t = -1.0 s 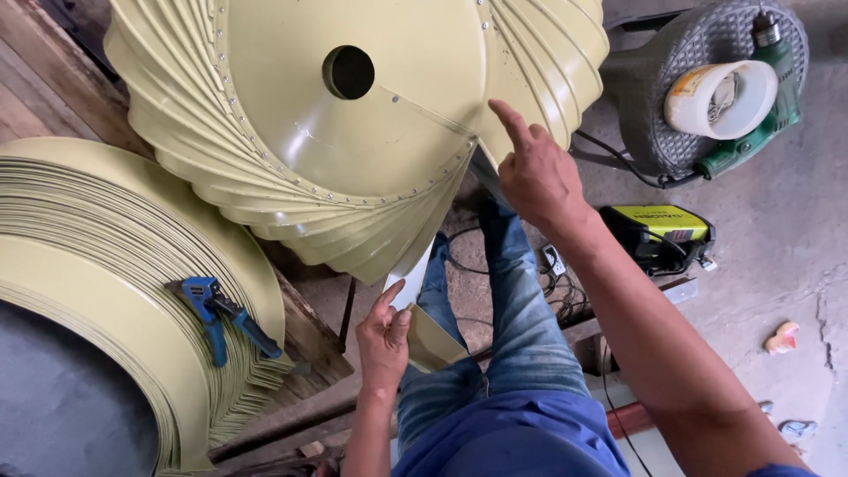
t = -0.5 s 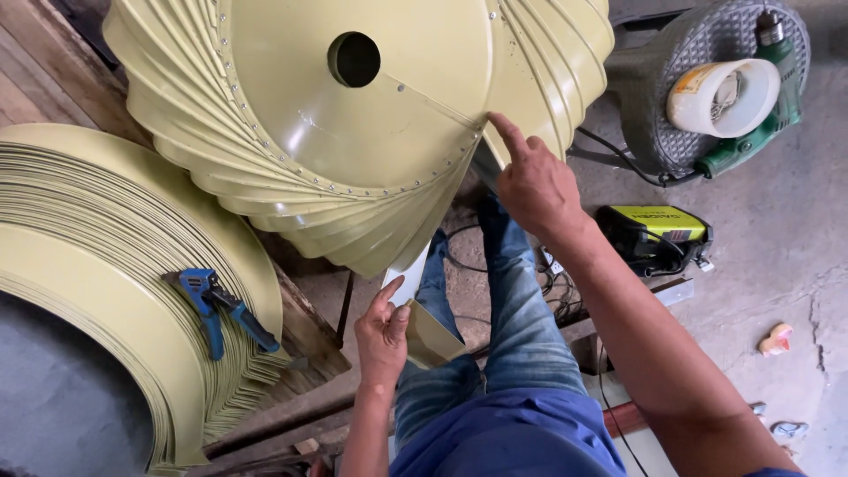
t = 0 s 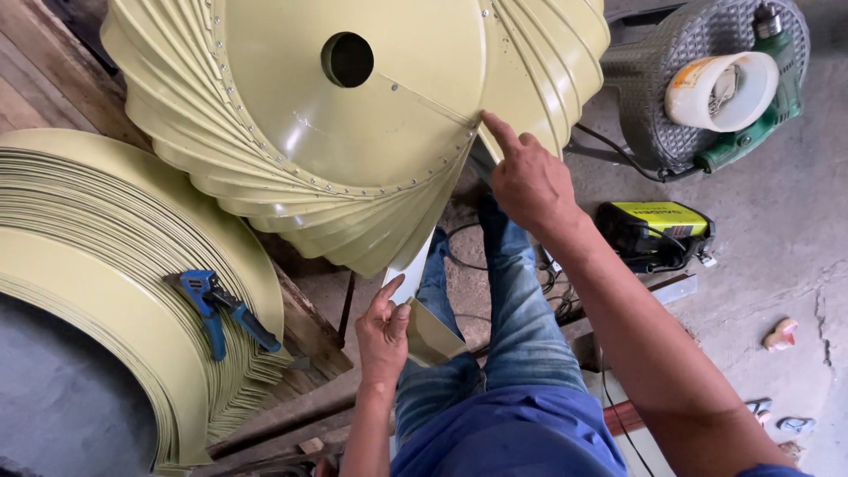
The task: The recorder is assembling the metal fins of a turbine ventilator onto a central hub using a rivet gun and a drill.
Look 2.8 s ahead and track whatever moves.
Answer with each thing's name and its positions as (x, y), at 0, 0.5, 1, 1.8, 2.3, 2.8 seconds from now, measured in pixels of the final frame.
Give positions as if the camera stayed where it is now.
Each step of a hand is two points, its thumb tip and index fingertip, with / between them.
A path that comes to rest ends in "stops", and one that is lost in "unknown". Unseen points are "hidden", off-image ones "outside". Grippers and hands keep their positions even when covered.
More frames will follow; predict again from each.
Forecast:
loose curved yellow-green metal fin: (421, 317) (422, 315) (438, 290) (505, 245) stops
left hand: (408, 307)/(400, 275) (407, 305)/(400, 274) (416, 265)/(414, 242) (497, 173)/(466, 140) (477, 187)/(447, 149) (490, 188)/(446, 146)
right hand: (504, 165)/(488, 110) (504, 163)/(483, 111) (497, 172)/(511, 121) (479, 164)/(546, 75) stops

